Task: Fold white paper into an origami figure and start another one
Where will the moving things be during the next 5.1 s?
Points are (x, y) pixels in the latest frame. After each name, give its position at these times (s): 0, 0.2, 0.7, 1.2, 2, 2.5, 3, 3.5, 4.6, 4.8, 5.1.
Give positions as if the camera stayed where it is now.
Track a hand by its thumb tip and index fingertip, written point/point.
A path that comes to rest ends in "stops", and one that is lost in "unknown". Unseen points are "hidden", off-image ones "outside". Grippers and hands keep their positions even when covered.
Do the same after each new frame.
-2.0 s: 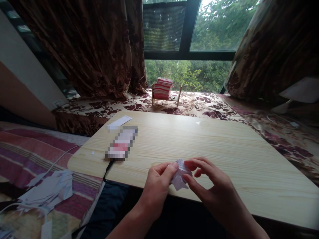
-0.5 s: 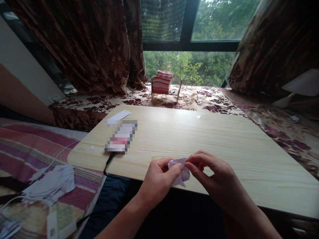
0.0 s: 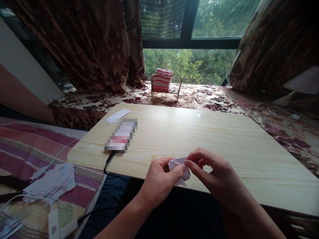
folded white origami paper: (179, 169) (179, 169) (179, 169) (178, 165) (175, 167) (176, 168) (176, 168) (176, 167) (176, 162) (179, 165) (182, 167)
left hand: (188, 165)/(188, 171) (185, 164)/(188, 170) (184, 164)/(185, 172) (182, 160)/(181, 170) (187, 167)/(182, 177) (186, 172)/(182, 181) (182, 172)/(177, 180) (182, 170)/(177, 179) (178, 158)/(180, 173) (183, 162)/(185, 173) (187, 164)/(189, 173)
right hand: (188, 162)/(188, 167) (187, 163)/(189, 168) (186, 162)/(188, 167) (184, 157)/(185, 167) (184, 164)/(178, 162) (185, 168)/(184, 170) (186, 166)/(184, 173) (194, 166)/(184, 172) (188, 160)/(187, 165) (189, 159)/(190, 167) (188, 160)/(190, 171)

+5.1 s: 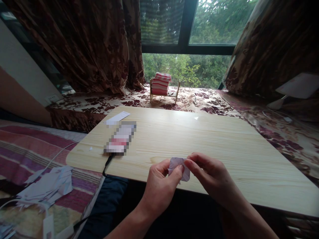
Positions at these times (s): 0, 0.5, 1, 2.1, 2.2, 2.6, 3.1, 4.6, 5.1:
folded white origami paper: (179, 169) (184, 170) (182, 171) (180, 168) (180, 169) (180, 169) (179, 172) (180, 177) (180, 176)
left hand: (184, 166)/(186, 174) (177, 160)/(183, 175) (187, 166)/(186, 176) (183, 163)/(186, 170) (182, 163)/(185, 171) (183, 165)/(185, 172) (183, 170)/(182, 178) (183, 165)/(184, 174) (183, 166)/(183, 174)
right hand: (186, 161)/(187, 172) (189, 158)/(192, 171) (187, 161)/(190, 173) (190, 165)/(189, 167) (189, 165)/(190, 168) (188, 167)/(190, 172) (190, 168)/(188, 174) (192, 172)/(183, 172) (190, 168)/(184, 170)

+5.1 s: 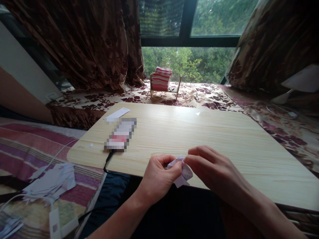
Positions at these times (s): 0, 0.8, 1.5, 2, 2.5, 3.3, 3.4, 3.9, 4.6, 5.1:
folded white origami paper: (182, 172) (181, 166) (174, 163) (178, 170) stops
left hand: (185, 162)/(185, 170) (181, 163)/(185, 171) (180, 161)/(181, 169) (184, 171)/(179, 178) (186, 170)/(179, 178) (181, 164)/(176, 178) (180, 165)/(176, 179) (179, 170)/(177, 180) (183, 169)/(181, 183) (182, 168)/(181, 181)
right hand: (192, 165)/(185, 166) (185, 160)/(186, 168) (190, 158)/(188, 162) (196, 169)/(184, 167) (195, 170)/(187, 173) (189, 168)/(185, 171) (189, 167)/(186, 170) (187, 164)/(189, 172) stops

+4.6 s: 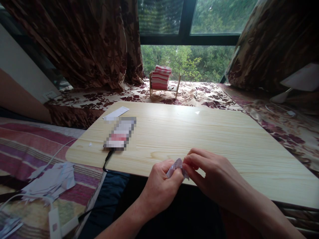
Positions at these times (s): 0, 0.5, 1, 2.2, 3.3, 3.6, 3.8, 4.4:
folded white origami paper: (177, 167) (178, 167) (179, 167) (180, 143) (177, 119) (177, 121) (178, 123) (177, 119)
left hand: (182, 167)/(180, 181) (181, 167)/(181, 180) (183, 167)/(186, 176) (186, 140)/(185, 148) (181, 117)/(183, 122) (179, 121)/(180, 125) (178, 119)/(179, 123) (175, 112)/(175, 119)
right hand: (185, 164)/(188, 173) (185, 163)/(189, 172) (185, 163)/(191, 173) (188, 135)/(185, 142) (182, 115)/(180, 122) (181, 116)/(180, 124) (181, 116)/(181, 125) (181, 116)/(178, 124)

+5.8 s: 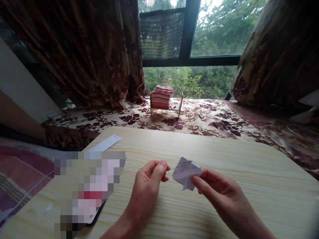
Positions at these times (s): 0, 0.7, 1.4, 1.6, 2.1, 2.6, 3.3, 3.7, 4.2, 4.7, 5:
folded white origami paper: (186, 173) (187, 168) (190, 176) (182, 172) (180, 171) (180, 171) (181, 169) (183, 169) (183, 170) (183, 171) (185, 169)
left hand: (167, 161)/(171, 171) (184, 178)/(186, 183) (176, 168)/(188, 191) (181, 174)/(184, 191) (179, 173)/(180, 189) (181, 176)/(182, 195) (180, 176)/(181, 196) (181, 177)/(186, 187) (182, 178)/(182, 191) (180, 179)/(185, 188) (184, 181)/(184, 186)
right hand: (192, 176)/(190, 187) (190, 176)/(190, 186) (203, 184)/(196, 182) (197, 186)/(187, 186) (192, 188)/(184, 189) (189, 187)/(184, 187) (187, 181)/(192, 178) (186, 180)/(192, 191) (186, 183)/(184, 189) (184, 183)/(179, 184) (187, 181)/(185, 186)

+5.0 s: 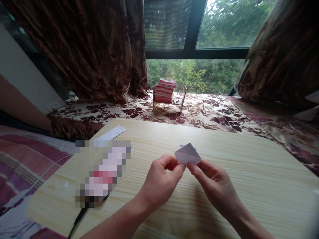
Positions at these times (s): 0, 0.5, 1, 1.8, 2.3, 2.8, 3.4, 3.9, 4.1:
folded white origami paper: (188, 154) (187, 157) (187, 158) (185, 168) (184, 172) (182, 173) stops
left hand: (186, 164)/(186, 169) (186, 167)/(187, 173) (183, 159)/(184, 162) (183, 162)/(186, 166) (184, 163)/(189, 176) (179, 162)/(182, 176) (180, 160)/(178, 178) (182, 162)/(182, 181) (182, 162)/(183, 181)
right hand: (190, 163)/(187, 169) (186, 169)/(178, 164) (186, 165)/(181, 171) (192, 165)/(190, 167) (191, 170)/(187, 164) (191, 171)/(182, 167) (192, 172)/(182, 167) (188, 172)/(186, 176) (188, 171)/(187, 178)

